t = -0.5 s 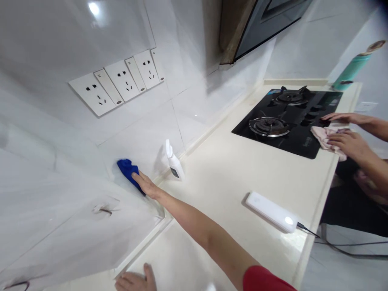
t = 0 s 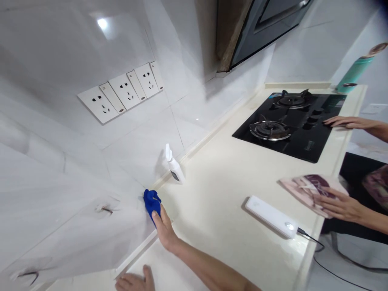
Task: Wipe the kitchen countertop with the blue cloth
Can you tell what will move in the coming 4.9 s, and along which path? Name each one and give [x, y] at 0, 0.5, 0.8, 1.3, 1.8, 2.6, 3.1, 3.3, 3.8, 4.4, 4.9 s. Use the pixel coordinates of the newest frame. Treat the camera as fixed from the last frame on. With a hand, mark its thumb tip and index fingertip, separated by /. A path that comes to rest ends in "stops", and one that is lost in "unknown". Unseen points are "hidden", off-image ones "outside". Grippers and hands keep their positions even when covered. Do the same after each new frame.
blue cloth: [152, 205] [110, 186] [45, 154] [130, 174] [156, 202] [109, 191] [82, 181] [136, 199] [166, 191] [181, 215] [195, 281]
left hand: [144, 268]/[123, 277] [143, 269]/[123, 277] [144, 269]/[124, 278] [145, 267]/[124, 276] [144, 267]/[124, 277] [142, 270]/[123, 279] [143, 268]/[124, 277] [144, 267]/[124, 277] [145, 266]/[124, 276] [144, 269]/[124, 278] [143, 284]/[127, 276]
right hand: [153, 211]/[153, 198] [109, 207]/[110, 178] [47, 179]/[28, 145] [132, 176]/[129, 171] [158, 203]/[155, 198] [108, 206]/[108, 179] [80, 200]/[75, 173] [134, 213]/[134, 191] [167, 190]/[166, 184] [182, 235]/[174, 222] outside

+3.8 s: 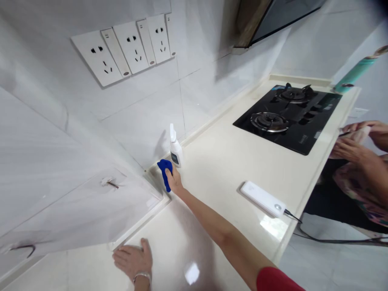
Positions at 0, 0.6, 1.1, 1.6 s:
blue cloth: [166, 172] [179, 196] [192, 252] [231, 227]
left hand: [142, 241]/[120, 250] [141, 243]/[120, 251] [140, 256]/[124, 250] [125, 265]/[116, 253]
right hand: [167, 172]/[166, 166] [179, 214]/[172, 202] [202, 280]/[187, 266] [229, 242]/[223, 226]

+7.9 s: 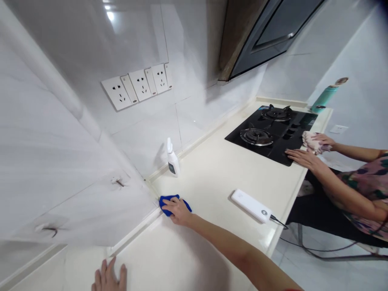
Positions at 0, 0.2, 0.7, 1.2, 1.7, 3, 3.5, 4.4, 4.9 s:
blue cloth: [174, 205] [185, 233] [184, 243] [186, 257] outside [116, 257] [118, 254] [115, 261] [137, 245]
right hand: [172, 220]/[162, 213] [182, 256]/[170, 242] [188, 250]/[185, 228] [192, 261]/[188, 251] [186, 266]/[186, 255] [215, 278]/[212, 272] unknown

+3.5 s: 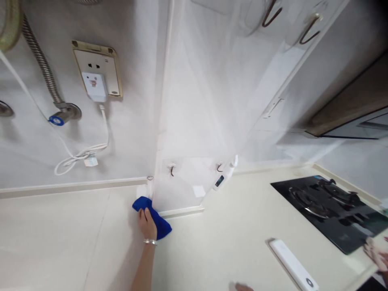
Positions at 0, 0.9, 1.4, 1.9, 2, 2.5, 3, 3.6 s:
blue cloth: [152, 217] [152, 220] [174, 220] [197, 216] [196, 216] [177, 244] outside [199, 263]
left hand: [145, 211]/[145, 208] [149, 210]/[147, 209] [179, 214]/[176, 216] [204, 212]/[203, 209] [202, 212]/[204, 210] [181, 233]/[179, 228] [215, 286]/[213, 282] [180, 264]/[183, 256]

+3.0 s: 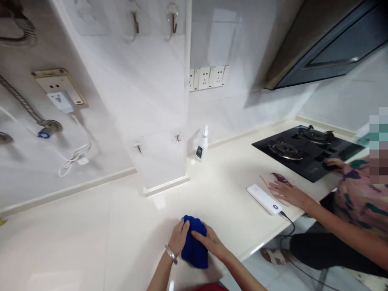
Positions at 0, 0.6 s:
blue cloth: [195, 241] [182, 212]
left hand: [190, 220]/[193, 221] [168, 215]/[171, 212]
right hand: [193, 232]/[192, 224] [191, 221]/[189, 206]

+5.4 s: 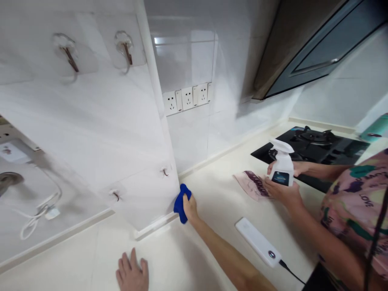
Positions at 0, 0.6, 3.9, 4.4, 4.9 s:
blue cloth: hidden [150, 211] hidden hidden [118, 238]

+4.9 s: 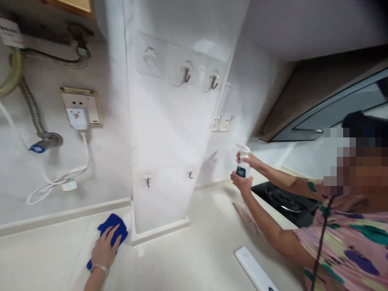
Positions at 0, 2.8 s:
blue cloth: [111, 235] [119, 226]
left hand: [117, 235]/[117, 225] [126, 223]/[125, 218]
right hand: [214, 272]/[214, 260] [228, 268]/[220, 244]

